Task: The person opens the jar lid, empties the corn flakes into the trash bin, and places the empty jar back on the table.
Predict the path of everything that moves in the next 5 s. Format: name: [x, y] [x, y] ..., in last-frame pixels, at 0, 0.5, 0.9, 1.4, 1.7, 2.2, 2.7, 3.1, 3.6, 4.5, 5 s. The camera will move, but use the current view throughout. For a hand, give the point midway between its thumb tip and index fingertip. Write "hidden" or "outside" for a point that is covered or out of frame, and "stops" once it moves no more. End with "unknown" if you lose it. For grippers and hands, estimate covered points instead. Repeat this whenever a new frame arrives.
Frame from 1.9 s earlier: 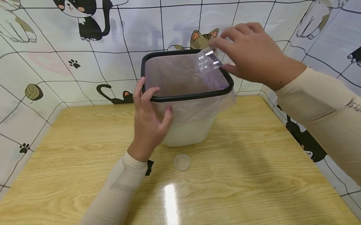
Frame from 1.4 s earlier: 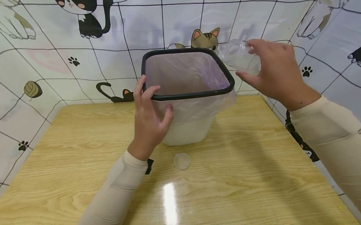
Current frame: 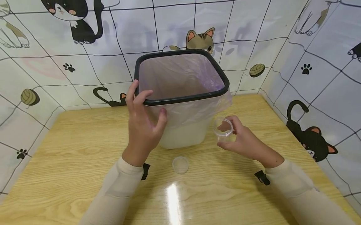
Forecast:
clear plastic jar: [223, 132] [210, 149] [208, 155] [208, 158] stops
left hand: [157, 101] [158, 101] [157, 101] [157, 100] [157, 100] [158, 100] [157, 99] [155, 97] [147, 96] [185, 131] [194, 144]
right hand: [223, 133] [209, 150] [206, 154] [206, 158] [205, 160] [205, 160] [205, 160] stops

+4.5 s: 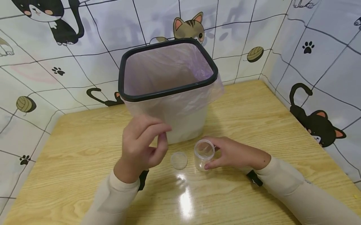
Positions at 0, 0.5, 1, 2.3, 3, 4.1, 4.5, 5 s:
round translucent jar lid: [179, 161] [179, 161] [180, 158] [183, 157] [186, 148] [188, 137] [189, 136] [191, 137]
left hand: [168, 129] [185, 140] [189, 154] [188, 157] [196, 146] [194, 136] [194, 135] [196, 137]

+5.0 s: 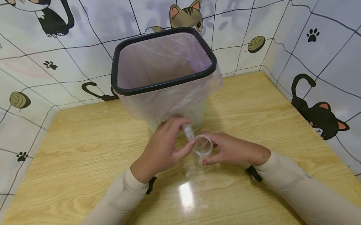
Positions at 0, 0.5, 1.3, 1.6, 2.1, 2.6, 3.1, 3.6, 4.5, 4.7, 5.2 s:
round translucent jar lid: [189, 133] [190, 133] [198, 138] [199, 141] [200, 145] [200, 146] stops
left hand: [194, 132] [194, 133] [198, 145] [203, 144] [204, 146] [205, 148] [210, 150] [207, 149] [206, 153] [208, 152] [202, 149]

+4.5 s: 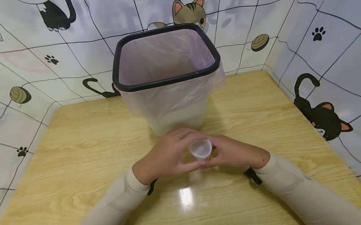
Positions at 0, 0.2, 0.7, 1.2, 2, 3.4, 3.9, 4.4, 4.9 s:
left hand: [208, 151] [209, 150] [204, 148] [204, 148] [213, 150] [205, 149] [211, 151] [205, 150] [202, 147]

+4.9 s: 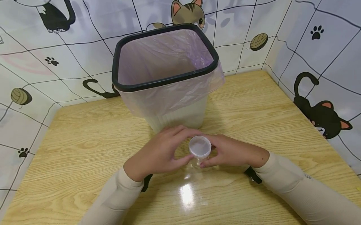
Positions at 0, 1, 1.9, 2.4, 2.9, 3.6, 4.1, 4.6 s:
left hand: [201, 146] [204, 149] [203, 149] [201, 149] [205, 150] [205, 149] [207, 149] [211, 148]

